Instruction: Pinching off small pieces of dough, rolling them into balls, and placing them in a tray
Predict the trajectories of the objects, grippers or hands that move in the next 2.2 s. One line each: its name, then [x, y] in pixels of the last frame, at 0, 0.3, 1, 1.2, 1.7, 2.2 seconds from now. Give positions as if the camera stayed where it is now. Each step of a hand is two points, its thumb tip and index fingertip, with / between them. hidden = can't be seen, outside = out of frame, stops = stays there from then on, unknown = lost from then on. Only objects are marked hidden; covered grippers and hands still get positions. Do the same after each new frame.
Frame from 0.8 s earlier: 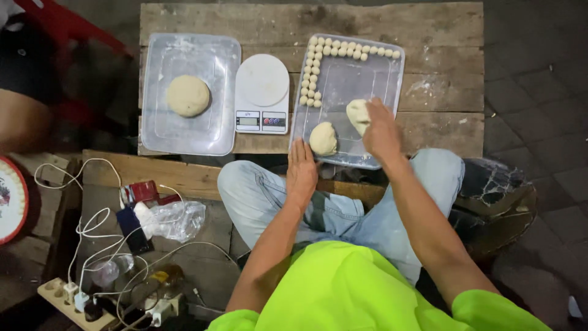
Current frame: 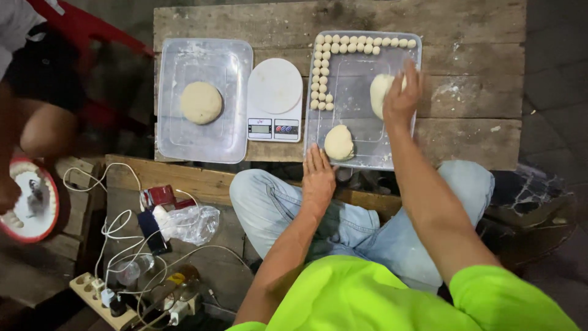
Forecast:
large smooth lump of dough: [385, 96] [378, 118] [381, 126] [376, 130] [382, 103] [385, 127]
right hand: [401, 73]/[405, 57] [379, 125]/[392, 106] [389, 121]/[395, 105] [379, 137]/[374, 112] [379, 96]/[390, 87] [373, 141]/[389, 108]

